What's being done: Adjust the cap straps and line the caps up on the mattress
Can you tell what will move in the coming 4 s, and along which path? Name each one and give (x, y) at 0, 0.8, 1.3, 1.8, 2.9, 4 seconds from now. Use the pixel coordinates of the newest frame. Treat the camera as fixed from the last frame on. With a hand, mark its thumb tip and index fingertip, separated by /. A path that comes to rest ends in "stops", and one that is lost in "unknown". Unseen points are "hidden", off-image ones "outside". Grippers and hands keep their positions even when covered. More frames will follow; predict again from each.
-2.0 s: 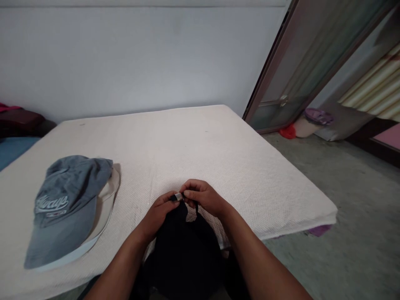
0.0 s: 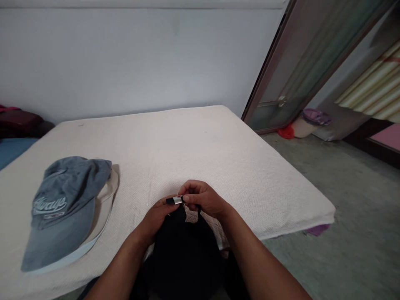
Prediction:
left hand: (181, 202)/(182, 202) (180, 202)/(183, 203) (183, 205)/(188, 203) (183, 204)/(190, 203) (186, 210)/(193, 209) (180, 211)/(185, 213)
right hand: (183, 198)/(182, 195) (184, 192)/(180, 197) (183, 202)/(180, 198) (181, 202)/(181, 201) (185, 206)/(183, 202) (181, 206)/(174, 202)

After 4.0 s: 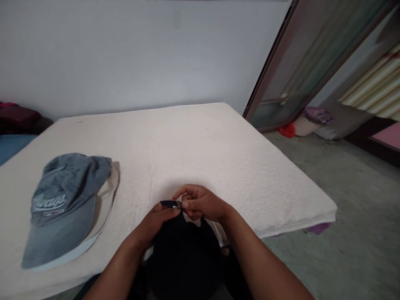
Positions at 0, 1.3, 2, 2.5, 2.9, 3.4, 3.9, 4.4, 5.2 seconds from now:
left hand: (182, 209)/(187, 211) (185, 214)/(190, 210) (178, 206)/(188, 212) (182, 214)/(193, 207) (179, 208)/(191, 209) (184, 207)/(192, 207) (180, 204)/(191, 207) (182, 206)/(189, 210) (170, 222)/(182, 210)
right hand: (183, 205)/(176, 200) (186, 212)/(180, 207) (185, 210)/(181, 206) (183, 207)/(183, 203) (184, 206)/(183, 203) (183, 208)/(184, 203) (187, 201)/(183, 201) (187, 203)/(183, 202) (188, 200)/(186, 199)

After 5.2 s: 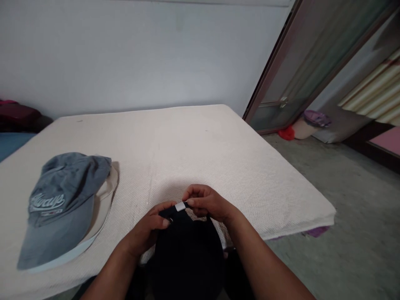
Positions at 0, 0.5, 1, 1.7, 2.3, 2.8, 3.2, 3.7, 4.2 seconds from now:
left hand: (169, 224)/(181, 211) (178, 220)/(187, 207) (181, 209)/(187, 205) (177, 200)/(181, 211) (183, 204)/(182, 206) (184, 204)/(176, 203) (182, 203)/(175, 203) (181, 204)/(180, 205) (173, 196)/(179, 206)
right hand: (188, 202)/(186, 200) (189, 197)/(188, 197) (189, 194)/(189, 201) (185, 202)/(190, 205) (185, 204)/(182, 200) (185, 201)/(182, 197) stops

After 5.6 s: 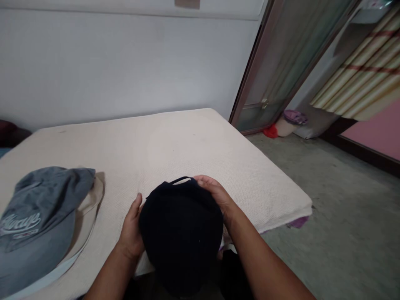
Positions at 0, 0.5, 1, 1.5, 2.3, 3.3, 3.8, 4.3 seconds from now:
navy baseball cap: (181, 233) (172, 224) (160, 201) (199, 161) (226, 134) (228, 134) (227, 134) (225, 134)
left hand: (147, 197)/(158, 201) (141, 202)/(145, 194) (128, 189)/(131, 175) (166, 188)/(170, 185) (166, 198)/(166, 193) (153, 205)/(152, 202) (146, 207)/(144, 204) (128, 211)/(124, 214)
right hand: (198, 182)/(194, 181) (203, 177)/(198, 179) (194, 202)/(188, 197) (224, 167)/(222, 160) (245, 138)/(246, 140) (239, 144)/(245, 143) unknown

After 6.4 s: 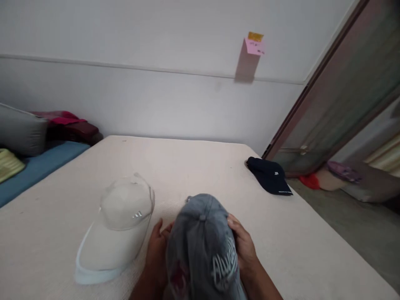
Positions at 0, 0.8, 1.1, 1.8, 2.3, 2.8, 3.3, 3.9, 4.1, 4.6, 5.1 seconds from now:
gray-blue "Always" cap: (202, 248) (215, 248) (215, 256) (225, 265) (222, 263) (220, 265) (223, 265) (230, 274) (229, 275) (232, 275) (230, 277)
right hand: (224, 217)/(220, 214) (243, 224)/(245, 233) (239, 224)/(231, 234) (240, 229)/(236, 222) (243, 214)/(240, 217) (242, 210)/(238, 217) (243, 211)/(241, 209) (226, 223)/(226, 225) (225, 229)/(225, 230) (235, 215)/(227, 225) (230, 227)/(227, 231)

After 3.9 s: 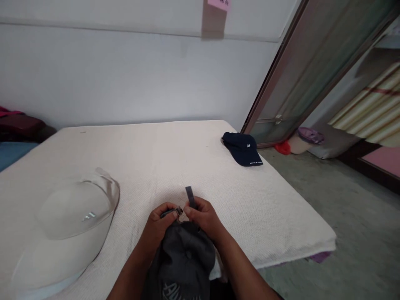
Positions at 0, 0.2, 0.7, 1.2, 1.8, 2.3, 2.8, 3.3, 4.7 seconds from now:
gray-blue "Always" cap: (183, 261) (183, 262) (186, 260) (182, 264) (182, 265) (181, 267) (181, 270) (181, 273) (186, 269)
left hand: (180, 211)/(178, 212) (183, 213)/(180, 214) (179, 210)/(178, 211) (172, 211)/(173, 212) (172, 211)/(173, 212) (172, 211)/(172, 213) (175, 214)/(174, 219) (177, 216)/(175, 224) (182, 223)/(179, 224)
right hand: (185, 209)/(187, 210) (182, 215)/(185, 216) (195, 199)/(188, 210) (190, 212)/(186, 216) (185, 210)/(187, 221) (184, 215)/(187, 223) (185, 218)/(187, 225) (186, 223)/(188, 226) (184, 220)/(185, 216)

